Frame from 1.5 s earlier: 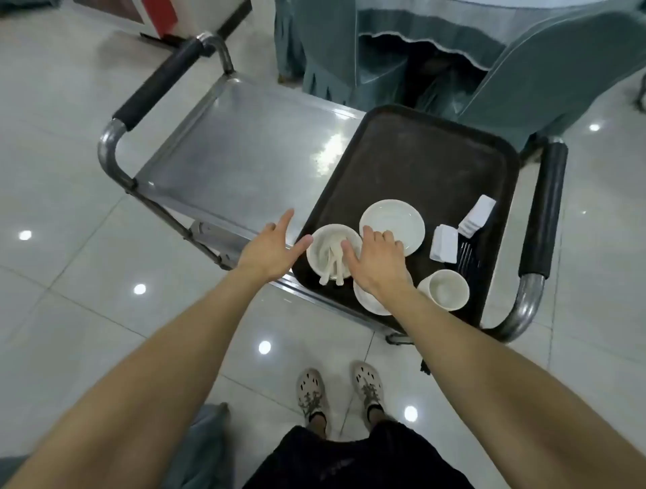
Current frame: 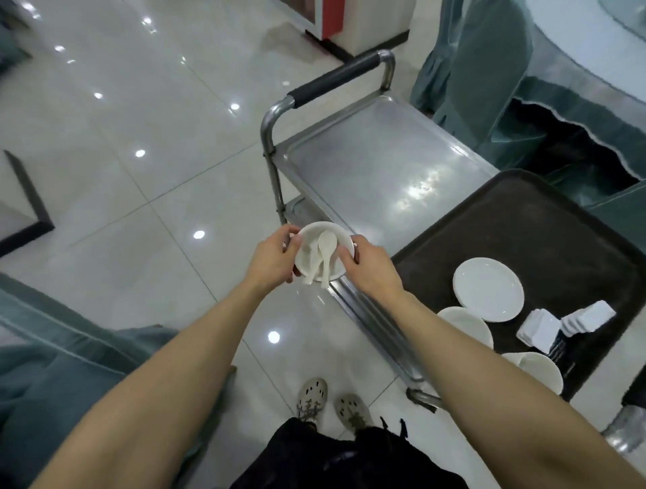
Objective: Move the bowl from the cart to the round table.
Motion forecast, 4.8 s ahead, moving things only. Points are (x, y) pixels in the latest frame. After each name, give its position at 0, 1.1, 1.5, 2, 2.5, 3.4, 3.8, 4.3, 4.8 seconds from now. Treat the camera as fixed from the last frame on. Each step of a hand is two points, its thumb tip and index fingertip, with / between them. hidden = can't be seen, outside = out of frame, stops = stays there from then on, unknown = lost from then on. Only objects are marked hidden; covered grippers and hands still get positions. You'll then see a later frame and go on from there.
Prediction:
white bowl with spoons: (324, 251) (135, 447) outside outside outside outside outside outside outside
left hand: (299, 234)/(303, 236) (91, 477)/(102, 469) outside outside outside outside outside outside outside
right hand: (341, 244)/(345, 248) (144, 412)/(153, 403) outside outside outside outside outside outside outside

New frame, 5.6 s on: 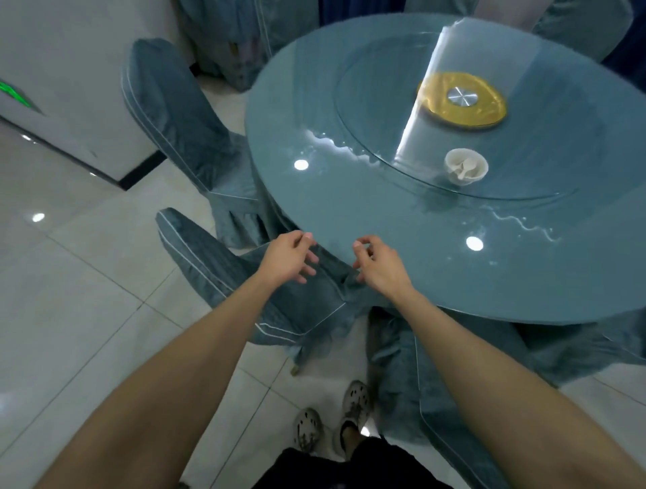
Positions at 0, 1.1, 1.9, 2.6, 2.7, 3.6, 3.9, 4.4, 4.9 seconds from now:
left hand: (308, 234)/(315, 246) outside/(171, 483) outside outside outside outside outside outside outside
right hand: (356, 241)/(357, 247) (211, 422)/(214, 411) outside outside outside outside outside outside outside

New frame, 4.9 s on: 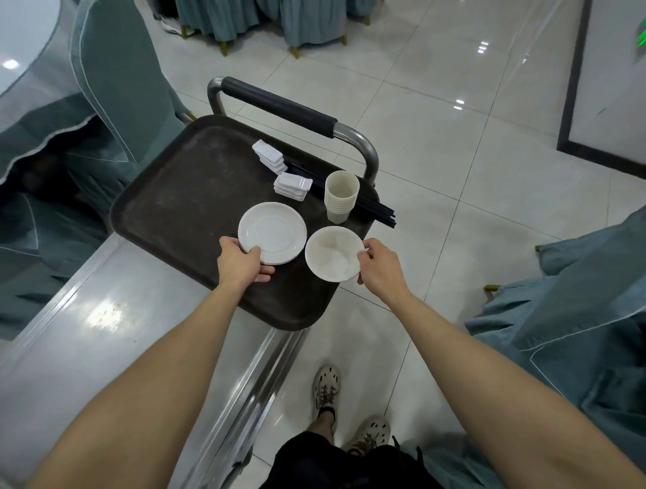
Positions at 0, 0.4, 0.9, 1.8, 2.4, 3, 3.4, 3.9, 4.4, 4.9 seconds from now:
plain white bowl: (335, 253) (384, 267) (533, 315) outside outside outside outside outside outside outside
stack of small white plates: (273, 233) (319, 248) (461, 264) outside outside outside outside outside outside outside
left hand: (252, 252)/(242, 244) (296, 258)/(288, 252) (433, 265)/(429, 250) outside outside outside outside outside outside outside
right hand: (366, 253)/(359, 254) (418, 273)/(407, 271) (574, 338)/(558, 333) outside outside outside outside outside outside outside

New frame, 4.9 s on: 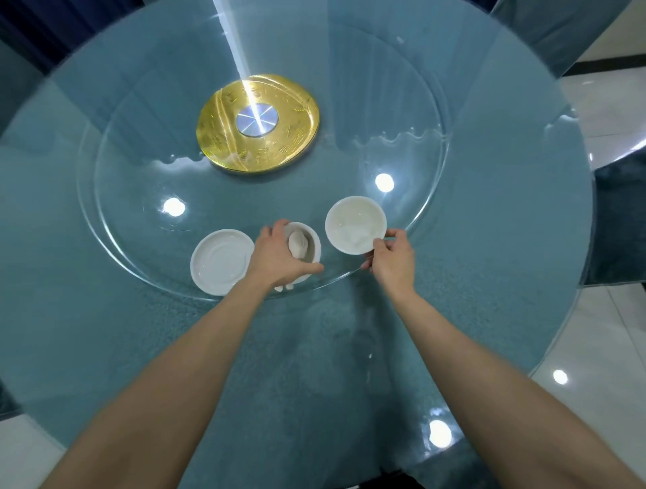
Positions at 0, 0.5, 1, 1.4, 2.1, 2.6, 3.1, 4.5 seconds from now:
white bowl with spoons: (296, 251) (274, 254) (267, 254) (272, 256) (282, 254) (284, 247) (297, 240) (284, 253)
plain white bowl: (355, 225) (324, 237) (303, 250) (294, 257) (296, 257) (296, 252) (300, 247) (300, 247)
left hand: (323, 268)/(290, 225) (296, 266)/(264, 227) (291, 269)/(262, 225) (296, 269)/(268, 226) (307, 270)/(273, 227) (309, 269)/(279, 217) (312, 272)/(294, 207) outside/(143, 472)
right hand: (380, 244)/(378, 239) (349, 251)/(348, 247) (319, 262)/(323, 244) (302, 268)/(303, 242) (317, 271)/(303, 239) (320, 273)/(309, 240) (334, 272)/(329, 246) (232, 485)/(229, 444)

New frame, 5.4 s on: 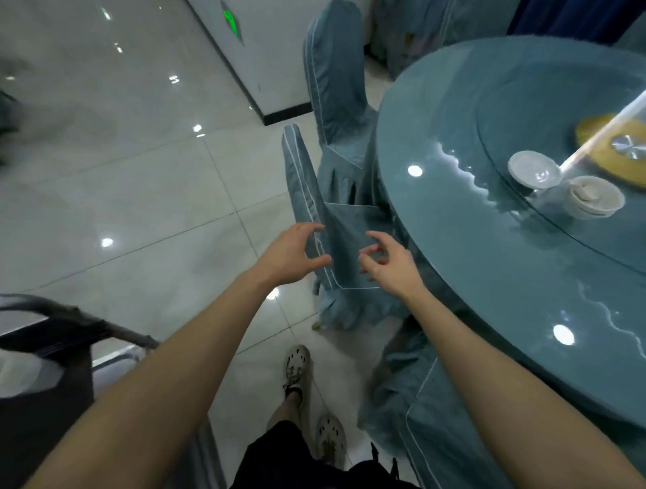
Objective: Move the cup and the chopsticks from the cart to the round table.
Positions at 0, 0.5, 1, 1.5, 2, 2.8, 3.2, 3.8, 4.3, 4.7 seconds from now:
stack of white cups: (25, 373) (25, 373) (25, 373) (19, 369) (10, 375) (75, 329) (97, 314) (117, 303) (140, 295) (148, 284)
bundle of black chopsticks: (45, 343) (45, 343) (45, 343) (45, 343) (45, 343) (45, 343) (40, 354) (43, 356) (45, 350) (48, 338)
left hand: (332, 257)/(322, 225) (207, 306)/(191, 281) (25, 366)/outside (54, 383)/(4, 347) (25, 383)/outside (25, 374)/(12, 342) (43, 365)/(39, 328) (65, 359)/(60, 340) (63, 343)/(71, 330) (71, 334)/(73, 325)
right hand: (359, 257)/(365, 236) (231, 298)/(229, 275) (104, 348)/(101, 324) (86, 347)/(86, 327) (60, 380)/(61, 331) (83, 361)/(97, 322) (100, 348)/(120, 311) (118, 334)/(139, 302) (142, 326)/(162, 294) (148, 317)/(168, 287)

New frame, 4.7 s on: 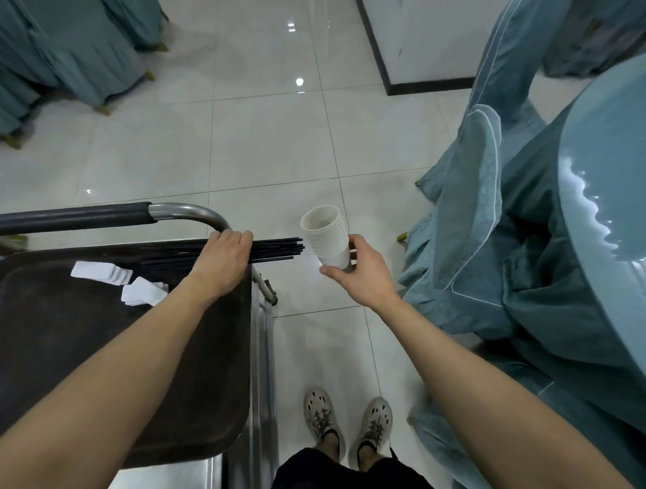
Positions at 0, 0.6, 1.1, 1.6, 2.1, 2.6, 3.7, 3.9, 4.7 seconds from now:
stack of white cups: (326, 236) (471, 243) (628, 246) outside outside outside outside outside outside
bundle of black chopsticks: (222, 254) (331, 208) (498, 158) (613, 138) outside outside outside outside outside
left hand: (238, 257)/(242, 250) (345, 209)/(354, 208) (524, 164)/(531, 165) (637, 142)/(643, 143) outside outside outside outside outside
right hand: (320, 267)/(340, 244) (454, 274)/(475, 252) (595, 266)/(624, 261) outside outside outside outside outside outside

